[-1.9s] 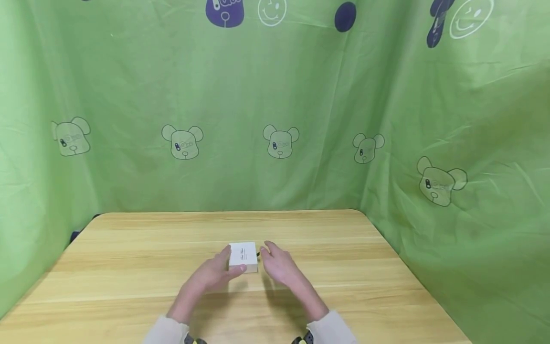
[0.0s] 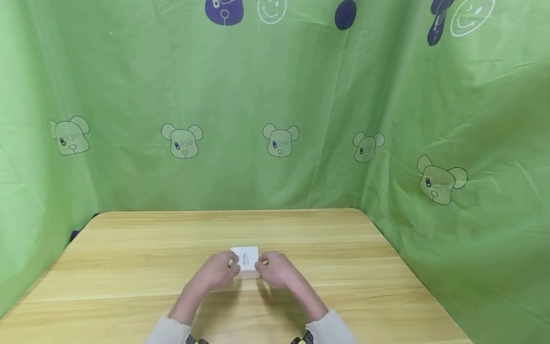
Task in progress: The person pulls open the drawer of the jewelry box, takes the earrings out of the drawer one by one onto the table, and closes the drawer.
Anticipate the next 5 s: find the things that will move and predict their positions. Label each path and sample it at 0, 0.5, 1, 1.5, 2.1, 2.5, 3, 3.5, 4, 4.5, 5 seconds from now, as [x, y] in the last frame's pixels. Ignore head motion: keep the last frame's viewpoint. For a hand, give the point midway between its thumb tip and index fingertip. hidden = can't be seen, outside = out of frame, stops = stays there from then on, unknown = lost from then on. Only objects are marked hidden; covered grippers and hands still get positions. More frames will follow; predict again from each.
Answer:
left hand: [252, 262] [252, 265] [254, 263] [259, 256] [260, 259] [263, 260] [267, 261] stops

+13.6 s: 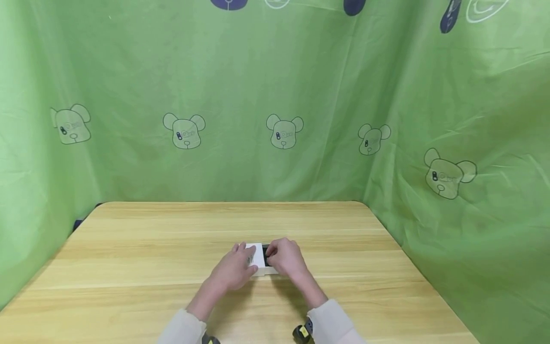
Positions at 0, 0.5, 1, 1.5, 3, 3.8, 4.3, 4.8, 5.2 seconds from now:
small silver earring: hidden hidden hidden hidden [284, 247] [305, 246] [314, 248] [318, 253] [318, 254]
right hand: [283, 257] [283, 259] [284, 260] [285, 260] [297, 244] [318, 242] [328, 245] [333, 249] [334, 251]

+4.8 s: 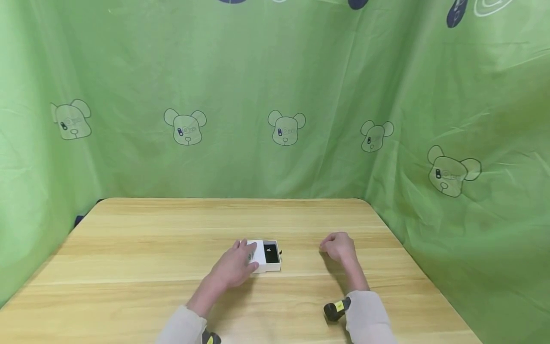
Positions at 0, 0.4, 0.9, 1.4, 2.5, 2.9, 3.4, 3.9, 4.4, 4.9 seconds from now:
right hand: [335, 246] [335, 248] [336, 249] [334, 249] [328, 233] [318, 234] [309, 235] [300, 239] [292, 244] [288, 242]

